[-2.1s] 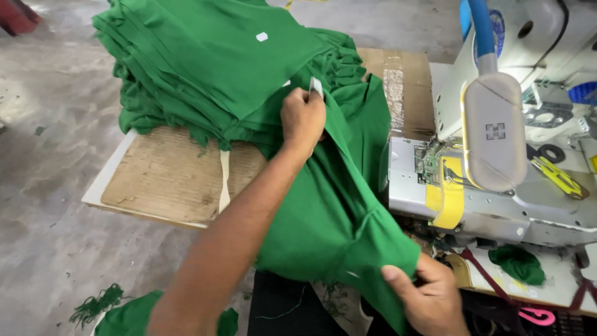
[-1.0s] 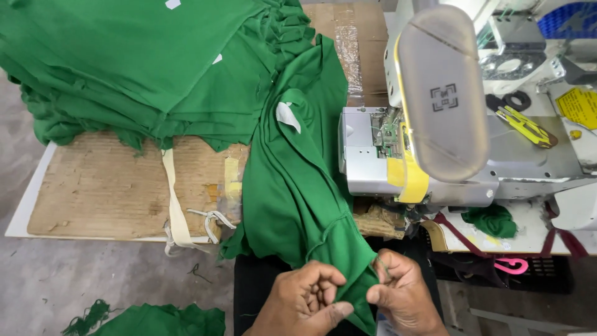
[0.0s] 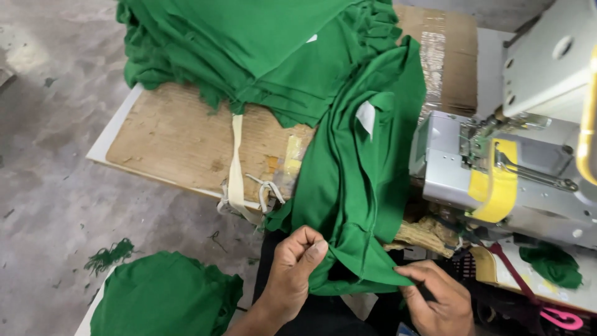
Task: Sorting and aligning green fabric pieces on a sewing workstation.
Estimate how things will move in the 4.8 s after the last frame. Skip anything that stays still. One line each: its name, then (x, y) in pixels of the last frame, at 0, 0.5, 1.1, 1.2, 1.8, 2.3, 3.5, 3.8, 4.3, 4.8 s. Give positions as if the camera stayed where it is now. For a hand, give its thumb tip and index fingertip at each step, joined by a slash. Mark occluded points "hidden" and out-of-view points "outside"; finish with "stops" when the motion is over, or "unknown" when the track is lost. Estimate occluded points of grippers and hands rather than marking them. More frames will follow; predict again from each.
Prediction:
green shirt: (354, 173) (355, 174) (357, 169) (357, 169) (359, 172) (360, 173) (393, 196) (393, 182) (393, 167) (382, 144)
left hand: (323, 241)/(318, 257) (339, 268)/(338, 254) (356, 239)/(344, 239) (359, 240)/(346, 240) (359, 244)/(344, 242) (350, 251)/(337, 247) (414, 147)/(418, 153) (463, 125)/(452, 114) (466, 110)/(464, 104) (354, 205)/(323, 125)
right hand: (404, 278)/(396, 270) (424, 249)/(409, 256) (357, 266)/(395, 237) (369, 251)/(381, 243) (390, 242)/(392, 233) (377, 243)/(374, 246) (423, 251)/(413, 243) (473, 220)/(468, 224) (464, 215)/(467, 248) (478, 217)/(493, 212)

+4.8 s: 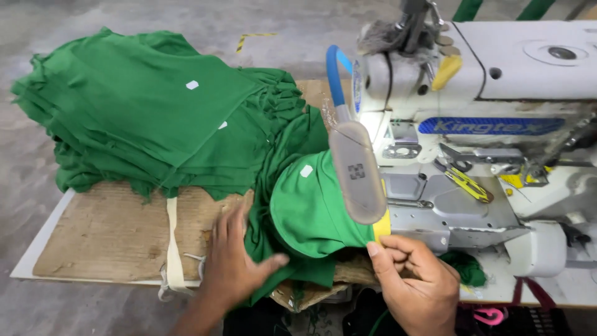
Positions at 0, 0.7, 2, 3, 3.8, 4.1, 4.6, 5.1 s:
green shirt: (294, 201) (272, 214) (270, 210) (270, 192) (274, 200) (279, 212) (274, 178) (275, 173)
left hand: (288, 258)/(246, 193) (213, 202)/(191, 156) (347, 287)/(343, 286) (313, 257)/(317, 269) (330, 261)/(329, 280) (363, 277)/(357, 291) (332, 196)/(334, 202) (323, 207)/(326, 207)
right hand: (375, 246)/(386, 238) (363, 290)/(375, 299) (356, 300)/(363, 315) (349, 265)/(345, 267) (354, 261)/(349, 264) (364, 270)/(355, 267) (367, 235)/(363, 224) (363, 232)/(359, 221)

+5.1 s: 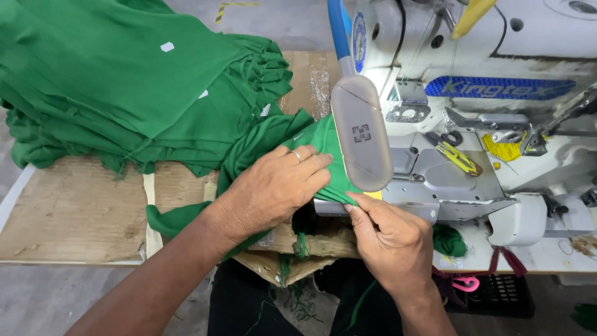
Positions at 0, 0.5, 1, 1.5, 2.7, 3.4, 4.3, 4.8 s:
green shirt: (261, 145) (260, 143) (258, 147) (252, 151) (178, 203) (172, 203) (246, 284) (248, 307)
left hand: (313, 181)/(316, 181) (313, 171)/(324, 167) (313, 172)/(321, 171) (314, 170)/(320, 173) outside (216, 225)/(248, 228) outside/(317, 288) outside
right hand: (354, 206)/(350, 195) (352, 203)/(348, 191) (350, 202)/(344, 192) (309, 293)/(310, 270) (276, 290)/(271, 283) (220, 290)/(230, 287) outside/(378, 326) outside

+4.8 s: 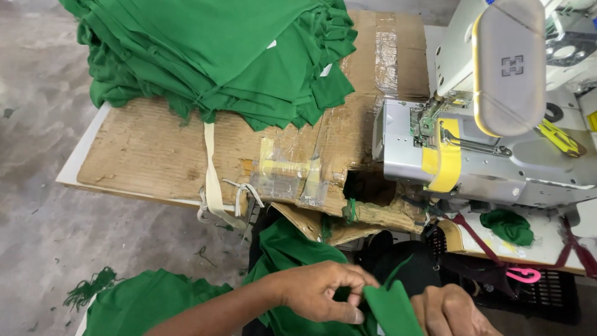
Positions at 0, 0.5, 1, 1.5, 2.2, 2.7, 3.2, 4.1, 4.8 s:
green shirt: (303, 257) (302, 265) (284, 277) (314, 272) (259, 85) (282, 139) (289, 143) (288, 140) (283, 139)
left hand: (359, 313)/(374, 303) (363, 306)/(361, 310) (363, 285)/(356, 277) (294, 299)/(283, 298) (347, 56)/(355, 27) (384, 249)/(368, 234) (386, 241)/(374, 241) (355, 227)/(357, 219) (325, 234)/(329, 240)

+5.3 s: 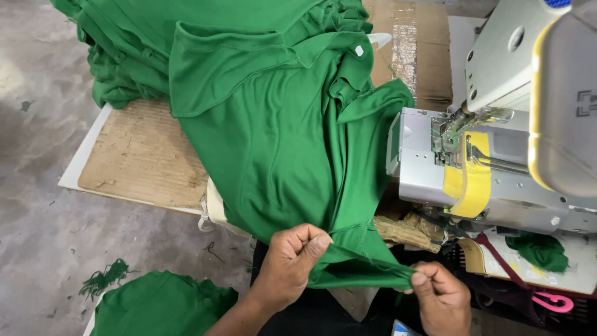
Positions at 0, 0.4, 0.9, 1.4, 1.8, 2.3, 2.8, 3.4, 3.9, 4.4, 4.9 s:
green shirt: (289, 145) (289, 143) (286, 145) (292, 145) (290, 145) (286, 149) (291, 144) (307, 116) (300, 111) (340, 124) (326, 135)
left hand: (328, 236)/(328, 254) (316, 226)/(322, 236) (332, 252)/(331, 265) (333, 260)/(330, 243) (339, 252)/(329, 248) (342, 246)/(335, 245) (319, 235)/(329, 229) (421, 115)/(417, 113) (428, 98)/(427, 100) (343, 141)/(331, 95) (250, 164)/(246, 154)
right hand: (415, 275)/(413, 281) (378, 296)/(383, 275) (376, 264)/(374, 251) (413, 257)/(402, 261) (404, 255)/(396, 261) (349, 266)/(378, 247) (380, 255)/(375, 251) (449, 207)/(446, 221) (450, 194)/(464, 242) (464, 207)/(462, 208) (406, 224)/(415, 219)

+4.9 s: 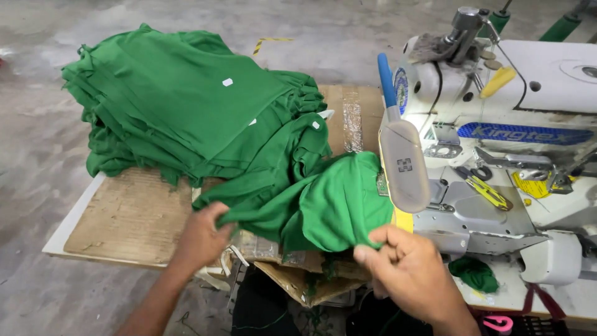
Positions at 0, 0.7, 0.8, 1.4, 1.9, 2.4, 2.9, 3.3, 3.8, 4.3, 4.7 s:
green shirt: (294, 191) (285, 206) (284, 202) (300, 187) (310, 157) (310, 158) (301, 175) (307, 190) (286, 175) (295, 209) (294, 197)
left hand: (231, 221)/(227, 212) (370, 279)/(366, 266) (379, 286)/(353, 254) (362, 256)/(345, 249) (334, 215)/(343, 235) (317, 219)/(334, 238) (385, 256)/(361, 245) (263, 197)/(285, 184) (352, 236)/(349, 211) (381, 264)/(374, 280) (386, 233)/(365, 234)
right hand: (362, 260)/(370, 256) (363, 296)/(372, 296) (367, 286)/(367, 272) (376, 269)/(373, 268) (371, 258)/(369, 253) (370, 259)/(368, 253) (372, 258)/(368, 262) (362, 261)/(362, 252) (368, 259)/(364, 252) (381, 266)/(371, 255) (387, 250)/(384, 242)

